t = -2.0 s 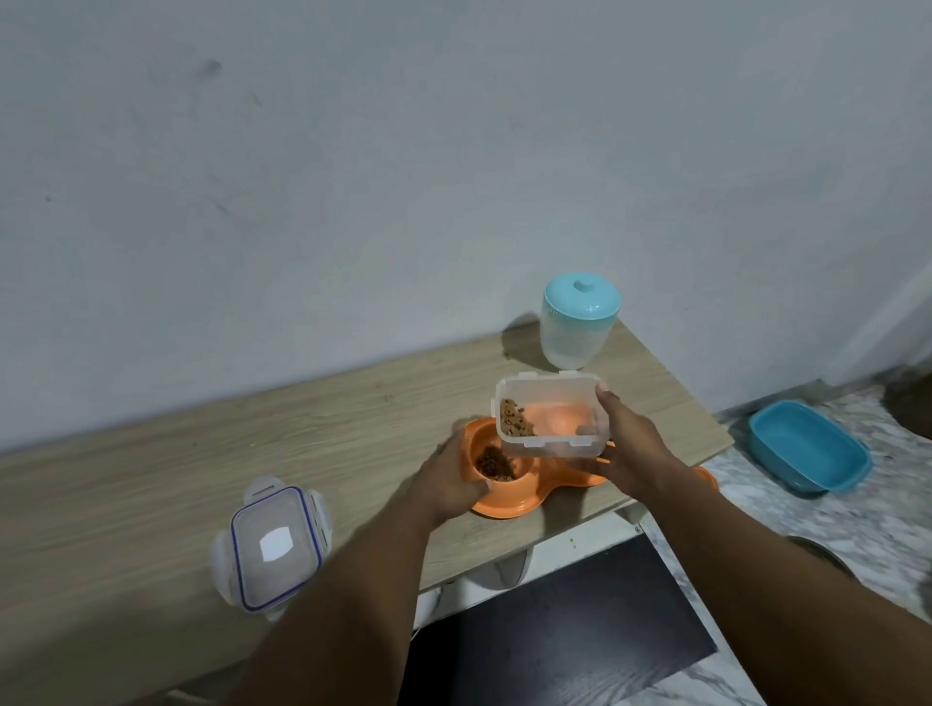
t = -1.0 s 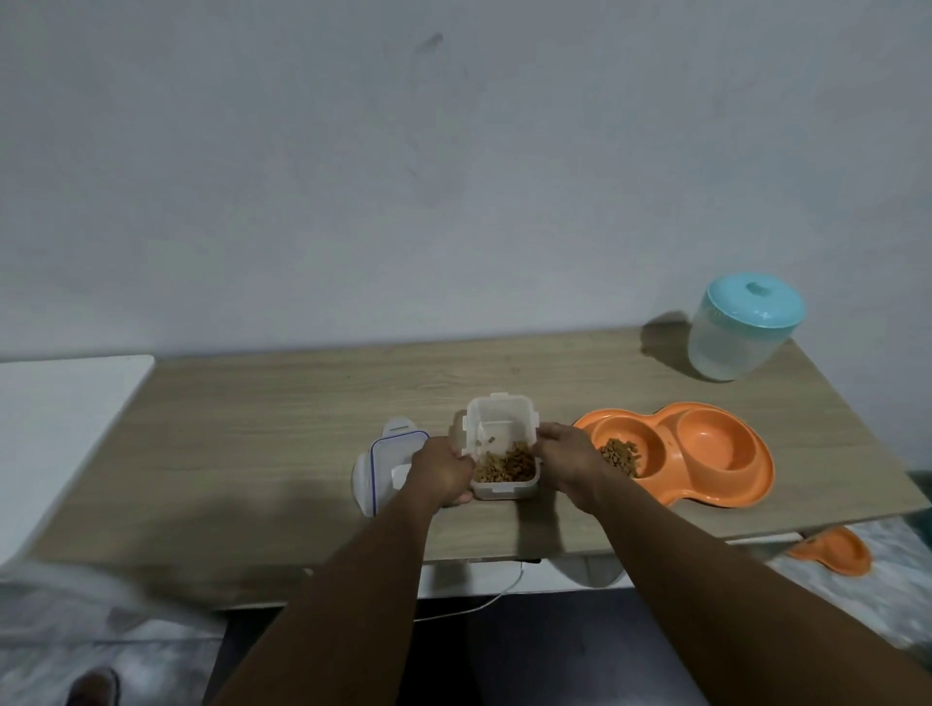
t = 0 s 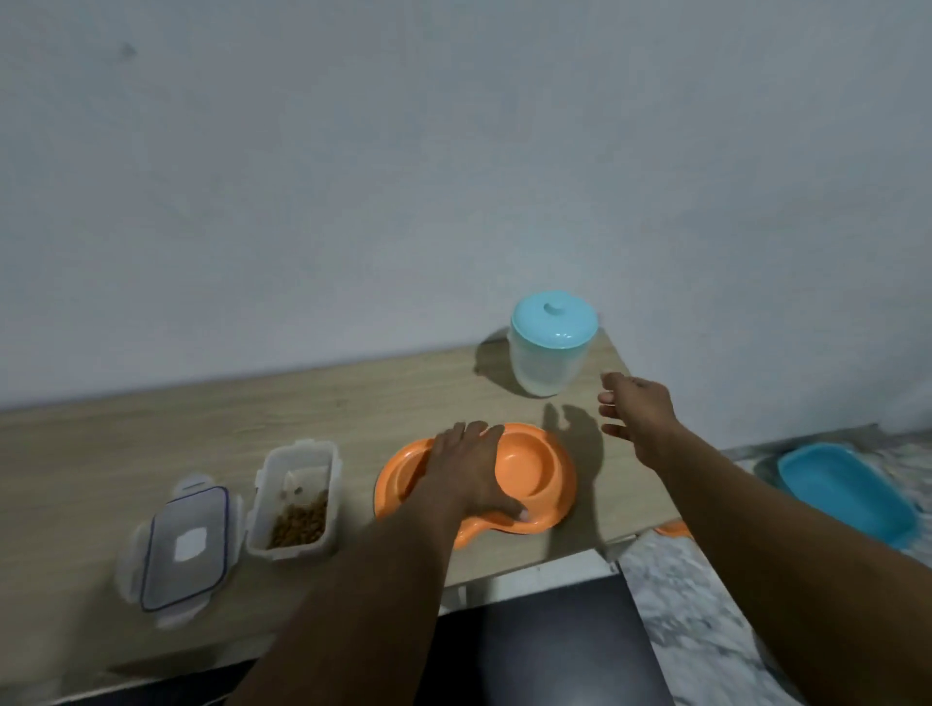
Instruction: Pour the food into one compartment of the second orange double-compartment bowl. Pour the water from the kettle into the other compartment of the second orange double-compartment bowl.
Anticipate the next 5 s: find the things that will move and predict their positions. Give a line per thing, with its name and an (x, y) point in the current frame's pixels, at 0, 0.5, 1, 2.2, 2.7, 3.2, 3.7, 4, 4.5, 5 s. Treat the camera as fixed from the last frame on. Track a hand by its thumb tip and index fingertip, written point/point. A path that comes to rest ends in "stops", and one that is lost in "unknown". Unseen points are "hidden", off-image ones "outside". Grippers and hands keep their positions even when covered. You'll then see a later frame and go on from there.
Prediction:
orange double-compartment pet bowl: (476, 482) (484, 478) (492, 475) (488, 483) (485, 484) (484, 484) (485, 482) (486, 481) (485, 485) (502, 492)
water pitcher with light blue lid: (552, 342) (552, 342) (553, 349) (563, 382) (570, 351) (568, 364) (576, 375) (567, 362) stops
right hand: (605, 375)/(600, 388) (584, 294)/(573, 317) (574, 300)/(575, 311) (557, 342)/(568, 330) (566, 307)/(580, 297) (569, 322)/(577, 313) (596, 331)/(593, 336) (619, 317)/(597, 334) (546, 447)/(559, 448) (573, 451)/(588, 441)

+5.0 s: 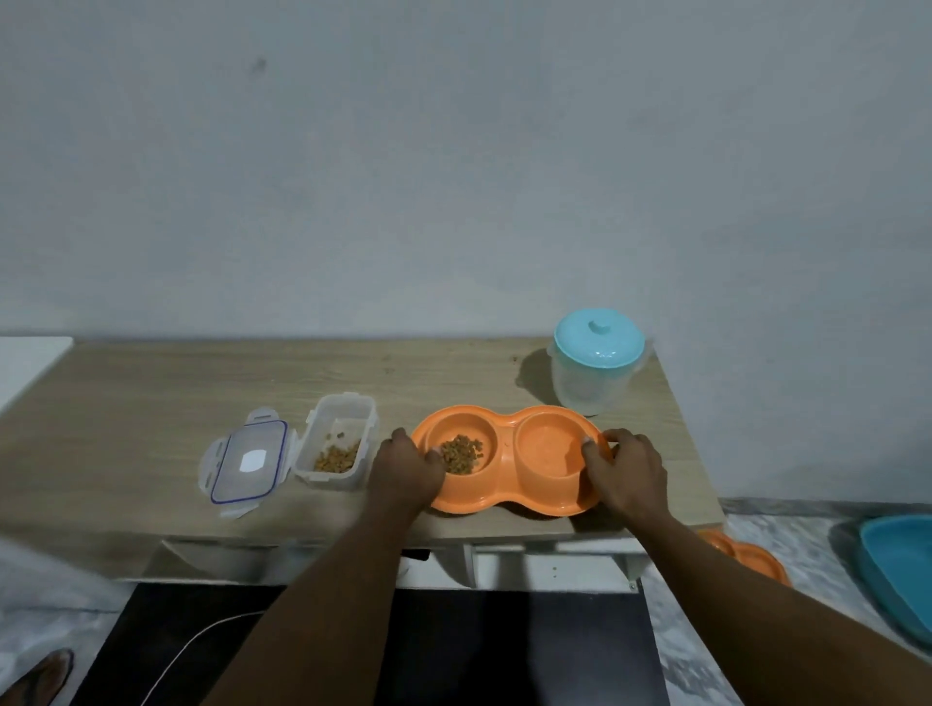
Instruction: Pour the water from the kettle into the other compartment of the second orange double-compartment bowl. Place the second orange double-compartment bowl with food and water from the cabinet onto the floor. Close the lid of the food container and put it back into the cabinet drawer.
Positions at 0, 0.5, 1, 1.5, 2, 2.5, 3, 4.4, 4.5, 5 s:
orange double-compartment pet bowl: (508, 460) (650, 528) outside outside (880, 596) (757, 616) (730, 620) (721, 611) stops
left hand: (433, 446)/(403, 437) (556, 464)/(532, 472) (889, 538)/(849, 549) outside/(900, 575) (810, 558)/(787, 557) (721, 594)/(706, 588) (694, 604)/(683, 597) (837, 507)/(775, 440) (774, 524)/(710, 451) (344, 630)/(304, 547)
right hand: (583, 437)/(603, 434) (781, 539)/(787, 540) outside outside outside (806, 632)/(808, 634) (777, 642)/(782, 638) (900, 466)/(855, 424) (853, 474)/(805, 427) (485, 533)/(458, 479)

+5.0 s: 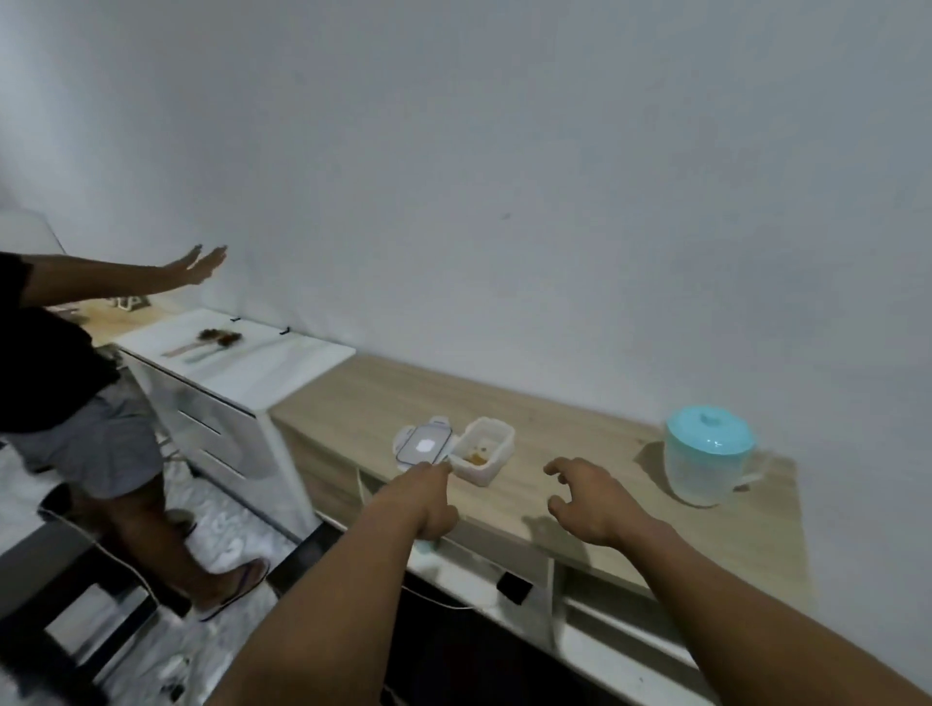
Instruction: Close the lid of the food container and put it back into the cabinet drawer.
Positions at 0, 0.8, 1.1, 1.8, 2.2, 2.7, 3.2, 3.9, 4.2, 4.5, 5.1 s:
clear lid with blue seal: (424, 444) (424, 444) (424, 444) (421, 433) (424, 387) (475, 436) (482, 443) (485, 444) stops
left hand: (454, 510)/(448, 466) (385, 469)/(390, 443) (385, 457)/(404, 434) (389, 431)/(410, 425) (407, 371)/(403, 381) (451, 418)/(450, 421) (459, 431)/(458, 426) (476, 436)/(467, 439) (477, 439)/(470, 440) (475, 437)/(471, 438) (482, 435)/(477, 432)
right hand: (551, 497)/(547, 467) (438, 458)/(437, 442) (435, 453)/(438, 437) (445, 460)/(444, 446) (452, 388)/(450, 394) (509, 433)/(516, 433) (511, 447)/(522, 439) (503, 442)/(511, 452) (504, 445)/(514, 451) (503, 443)/(516, 449) (511, 449)/(519, 454)

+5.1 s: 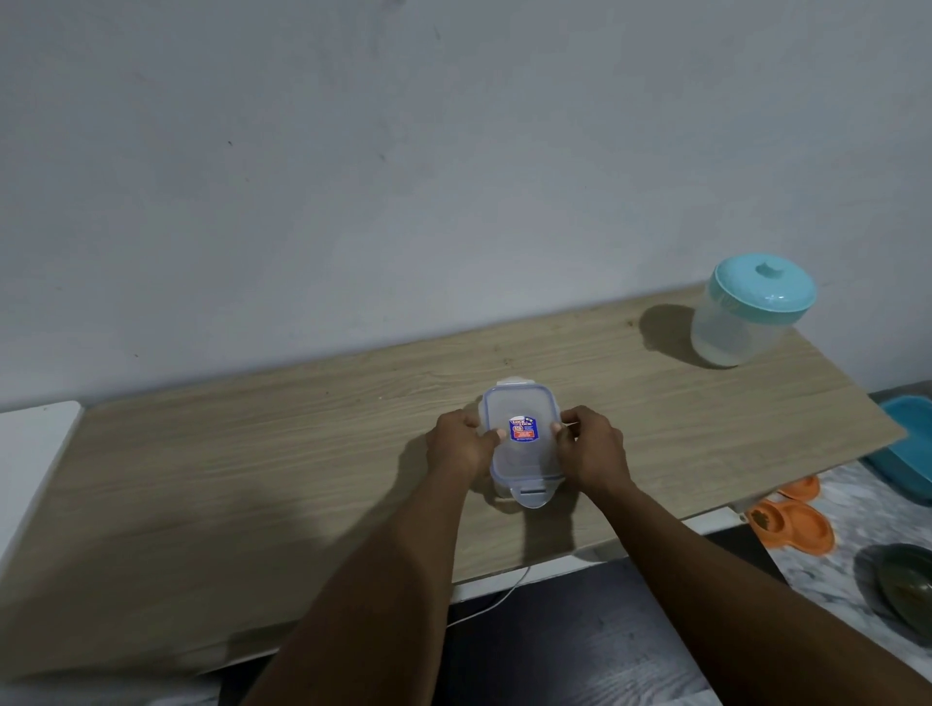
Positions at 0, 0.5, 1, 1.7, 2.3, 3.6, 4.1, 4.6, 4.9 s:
clear plastic food container: (523, 447) (523, 448) (511, 452) (515, 458) (505, 449) (767, 493) (894, 612) (728, 507) (711, 489)
clear lid with blue seal: (523, 434) (523, 434) (511, 442) (515, 449) (505, 438) (761, 477) (889, 598) (726, 499) (708, 480)
left hand: (509, 430)/(480, 426) (504, 435)/(493, 448) (504, 456)/(469, 418) (506, 458)/(460, 457) (490, 446)/(450, 464) (741, 509)/(720, 534) (886, 646)/(849, 629) (718, 526)/(704, 527) (700, 506)/(698, 526)
right hand: (558, 424)/(561, 421) (557, 422)/(558, 422) (537, 414)/(535, 400) (551, 415)/(580, 417) (539, 414)/(554, 436) (816, 488)/(817, 460) outside/(930, 573) (758, 510)/(760, 487) (740, 486)/(740, 467)

